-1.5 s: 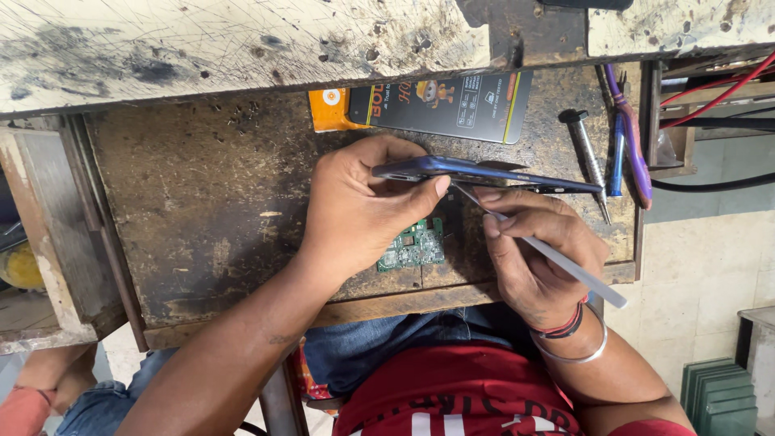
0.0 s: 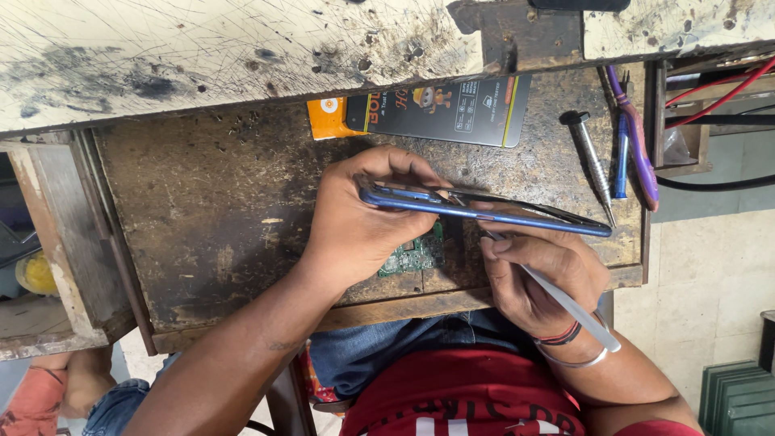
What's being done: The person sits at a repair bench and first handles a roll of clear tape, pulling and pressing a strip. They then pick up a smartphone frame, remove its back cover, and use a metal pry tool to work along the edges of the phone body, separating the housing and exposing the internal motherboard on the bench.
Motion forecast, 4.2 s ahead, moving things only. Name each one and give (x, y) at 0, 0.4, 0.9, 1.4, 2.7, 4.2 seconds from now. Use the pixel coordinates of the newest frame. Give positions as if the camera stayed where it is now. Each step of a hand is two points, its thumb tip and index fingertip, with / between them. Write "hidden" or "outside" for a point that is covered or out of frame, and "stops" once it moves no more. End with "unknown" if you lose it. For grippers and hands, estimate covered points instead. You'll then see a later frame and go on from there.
blue smartphone frame: (484, 210) (485, 211) (488, 204) (490, 204) (493, 199) (485, 150)
metal tweezers (pry tool): (540, 280) (537, 276) (539, 278) (543, 276) (559, 263) (543, 264)
left hand: (441, 209)/(434, 182) (440, 210)/(435, 184) (443, 205)/(436, 176) (445, 201)/(438, 173) (448, 197)/(442, 178) (447, 199)/(454, 181)
right hand: (482, 235)/(506, 244) (481, 232)/(503, 240) (483, 232)/(503, 239) (485, 231)/(507, 238) (498, 225)/(522, 228) (487, 227)/(510, 234)

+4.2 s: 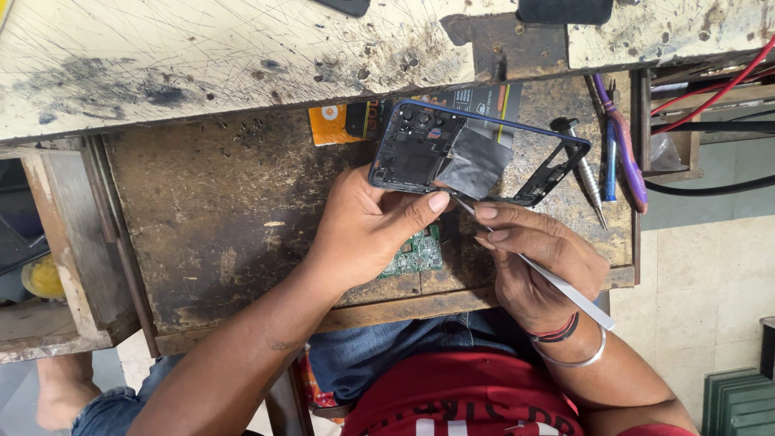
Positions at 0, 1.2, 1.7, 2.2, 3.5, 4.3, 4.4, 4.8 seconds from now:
blue smartphone frame: (477, 155) (485, 172) (485, 174) (486, 175) (481, 192) stops
metal tweezers (pry tool): (534, 264) (533, 261) (557, 253) (670, 238) (610, 235) (609, 234) (609, 234) (603, 235)
left hand: (442, 202)/(448, 185) (441, 207)/(447, 193) (441, 207)/(448, 194) (436, 205)/(444, 186) (427, 197)/(428, 179) (422, 202)/(425, 175) stops
right hand: (480, 228)/(502, 235) (485, 233)/(509, 234) (508, 233)/(530, 228) (619, 209)/(644, 177) (567, 199)/(579, 198) (563, 192)/(573, 194) stops

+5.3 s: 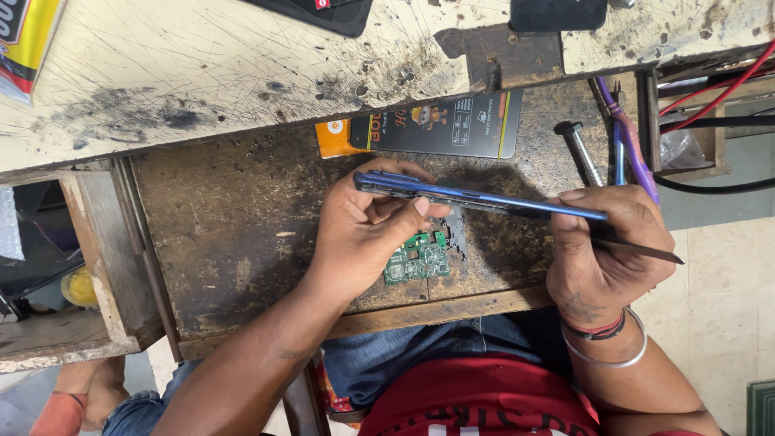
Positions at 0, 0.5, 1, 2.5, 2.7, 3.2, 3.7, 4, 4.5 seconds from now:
blue smartphone frame: (480, 200) (477, 200) (478, 200) (479, 197) (479, 198) (478, 199) (477, 198) (470, 190) (454, 164)
metal tweezers (pry tool): (609, 243) (605, 245) (606, 244) (608, 242) (607, 243) (606, 244) (604, 242) (600, 233) (593, 196)
left hand: (422, 202)/(424, 188) (422, 201)/(421, 182) (420, 201)/(422, 183) (429, 203)/(426, 178) (428, 203)/(427, 179) (429, 202)/(428, 181) (434, 204)/(429, 182) (434, 199)/(427, 176) (426, 179)/(425, 163)
right hand: (560, 202)/(576, 206) (558, 205)/(575, 203) (557, 204)/(575, 203) (562, 201)/(575, 204) (561, 202)/(574, 202) (557, 203)/(573, 203) (556, 202)/(573, 201) (552, 197)/(563, 191) (539, 169)/(546, 161)

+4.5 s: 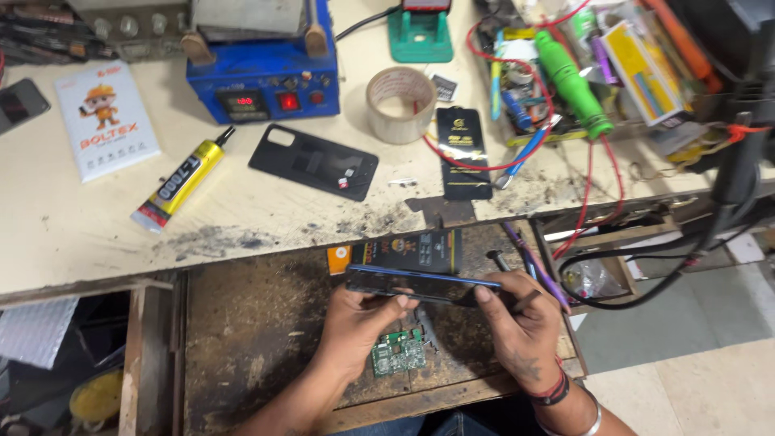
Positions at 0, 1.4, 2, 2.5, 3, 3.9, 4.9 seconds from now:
blue smartphone frame: (423, 287) (407, 288) (407, 280) (414, 281) stops
metal tweezers (pry tool): (521, 305) (497, 270) (497, 294) (461, 294) (466, 291) (472, 292) (469, 286)
left hand: (403, 300)/(402, 288) (387, 309)/(386, 292) (386, 301)/(386, 286) (389, 305)/(387, 295) (390, 304)/(389, 294) stops
right hand: (481, 287)/(485, 282) (455, 268)/(465, 263) (509, 293)/(479, 296) (436, 302)/(446, 295) (439, 298)/(450, 291) (442, 297)/(456, 292) (442, 289)/(457, 283)

